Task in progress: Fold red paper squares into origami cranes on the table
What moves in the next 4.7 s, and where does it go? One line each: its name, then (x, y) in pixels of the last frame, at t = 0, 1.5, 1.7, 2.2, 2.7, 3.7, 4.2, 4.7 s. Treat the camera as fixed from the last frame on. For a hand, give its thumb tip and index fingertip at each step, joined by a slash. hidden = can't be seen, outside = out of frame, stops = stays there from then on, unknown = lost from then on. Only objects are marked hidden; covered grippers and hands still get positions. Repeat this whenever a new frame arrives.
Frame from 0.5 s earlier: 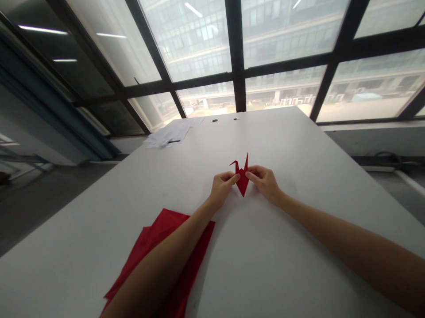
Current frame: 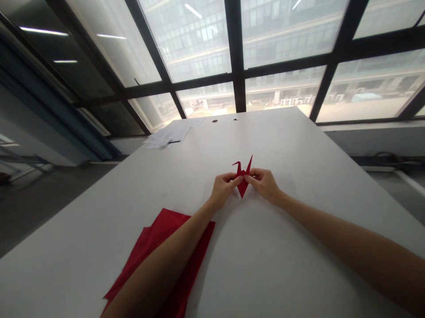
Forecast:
red origami crane: (242, 182) (245, 174) (246, 175) (246, 157) (243, 156) stops
red paper square: (166, 243) (166, 243) (166, 243) (166, 243) (166, 243) (174, 265) (205, 238) (212, 237)
red paper square: (149, 269) (149, 269) (149, 269) (149, 269) (149, 269) outside (182, 274) (190, 271)
left hand: (242, 177)/(243, 177) (241, 177)/(231, 160) (236, 177)/(228, 160) (226, 173)/(221, 163) (226, 173)/(222, 165) (166, 155)/(167, 147) (186, 183)/(189, 177) (180, 188)/(183, 183)
right hand: (244, 176)/(244, 179) (248, 171)/(248, 170) (250, 168)/(250, 168) (247, 151)/(250, 150) (248, 153)/(250, 150) (191, 284)/(184, 252) (226, 241)/(220, 223) (231, 260)/(222, 225)

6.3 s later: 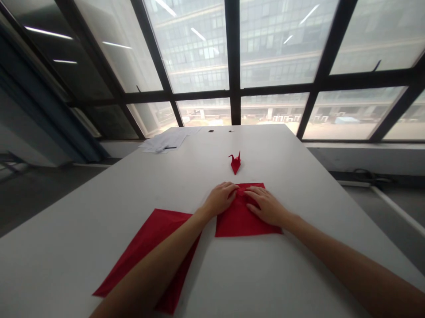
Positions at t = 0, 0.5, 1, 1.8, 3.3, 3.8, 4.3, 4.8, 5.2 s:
red paper square: (244, 208) (243, 208) (242, 204) (239, 207) (242, 201) (241, 200) (241, 199) (241, 205) (241, 202)
left hand: (237, 194)/(244, 191) (234, 214)/(235, 191) (228, 205)/(234, 195) (229, 204)/(237, 204) (225, 199)/(227, 200) (223, 196)/(224, 198) (224, 196)/(223, 199) (226, 198)/(230, 196) (227, 201)/(230, 193)
right hand: (249, 204)/(243, 193) (249, 206)/(245, 190) (254, 199)/(246, 199) (250, 206)/(244, 199) (257, 196)/(252, 198) (260, 194)/(256, 198) (261, 192)/(259, 194) (255, 200)/(247, 199) (252, 203)/(248, 194)

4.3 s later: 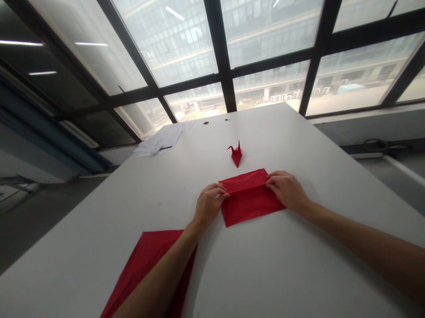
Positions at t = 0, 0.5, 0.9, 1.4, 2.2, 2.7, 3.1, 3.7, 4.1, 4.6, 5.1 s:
red paper square: (248, 193) (248, 200) (248, 195) (247, 194) (246, 192) (246, 192) (248, 199) (250, 197) (246, 193) (246, 195) (248, 203)
left hand: (228, 193)/(228, 196) (230, 196)/(235, 192) (232, 198)/(235, 188) (230, 196)/(233, 194) (227, 193)/(228, 196) (228, 194)/(228, 197) (232, 197)/(232, 207) (235, 201)/(238, 190) (228, 192)/(231, 193) (233, 196)/(233, 196) (239, 208)/(237, 208)
right hand: (269, 182)/(266, 185) (263, 193)/(253, 193) (260, 196)/(254, 187) (264, 190)/(257, 191) (265, 185)/(259, 187) (267, 184)/(263, 186) (260, 196)/(256, 194) (258, 198)/(251, 185) (264, 187)/(257, 190) (263, 185)/(257, 186) (261, 191)/(254, 194)

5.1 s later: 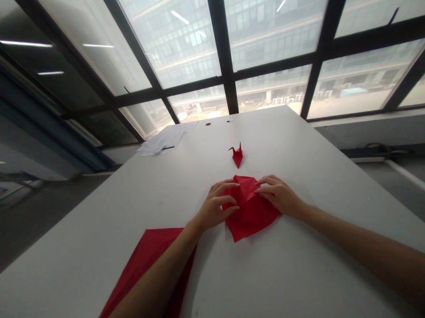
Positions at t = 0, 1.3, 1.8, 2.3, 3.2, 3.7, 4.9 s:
red paper square: (248, 203) (247, 208) (250, 213) (251, 216) (249, 217) (249, 214) (243, 188)
left hand: (239, 208)/(237, 207) (231, 194)/(238, 187) (236, 203)/(243, 199) (240, 216)/(248, 196) (241, 211)/(243, 208) (241, 205)/(242, 204) (226, 187)/(226, 186)
right hand: (261, 191)/(254, 195) (262, 190)/(254, 195) (261, 192)/(252, 198) (259, 195)/(251, 200) (260, 196)/(250, 200) (261, 191)/(251, 194) (262, 181)/(262, 170)

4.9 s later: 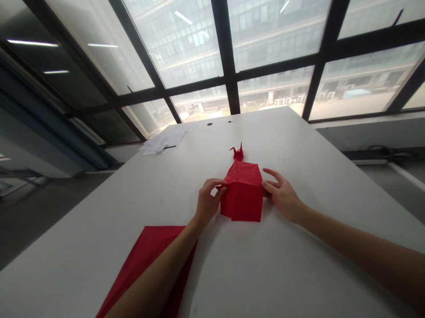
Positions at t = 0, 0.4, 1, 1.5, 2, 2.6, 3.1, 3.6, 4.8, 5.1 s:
red paper square: (242, 188) (244, 189) (245, 189) (244, 190) (245, 190) (249, 201) (249, 199) (247, 204) (249, 209) (253, 208)
left hand: (225, 187)/(226, 186) (228, 186)/(228, 185) (230, 186)/(227, 177) (227, 187)/(226, 177) (233, 192)/(232, 185) (236, 197)/(235, 198) (231, 192)/(231, 193) (239, 192)/(239, 191) (237, 197)/(244, 193) (249, 215)/(254, 195)
right hand: (261, 182)/(262, 170) (261, 183)/(262, 170) (263, 182)/(262, 169) (263, 182)/(262, 169) (264, 181)/(263, 170) (258, 186)/(253, 186) (259, 187)/(257, 174) (254, 189)/(244, 193) (258, 197)/(252, 196) (258, 196)/(251, 196)

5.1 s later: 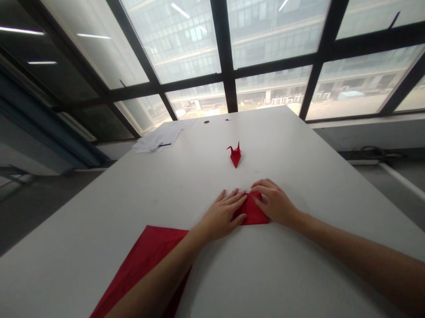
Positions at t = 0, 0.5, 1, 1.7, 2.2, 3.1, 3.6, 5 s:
red paper square: (250, 209) (243, 196) (243, 194) (244, 199) (246, 199) (240, 200) (245, 198) (243, 197)
left hand: (246, 217)/(251, 196) (249, 221)/(252, 196) (251, 222)/(252, 198) (254, 226)/(253, 195) (255, 227)/(252, 195) (234, 197)/(228, 185) (240, 204)/(244, 195) (242, 213)/(248, 209)
right hand: (256, 197)/(248, 197) (250, 211)/(245, 190) (248, 212)/(249, 190) (249, 215)/(245, 193) (253, 199)/(247, 183) (252, 204)/(244, 188) (256, 199)/(247, 192) (264, 196)/(251, 198)

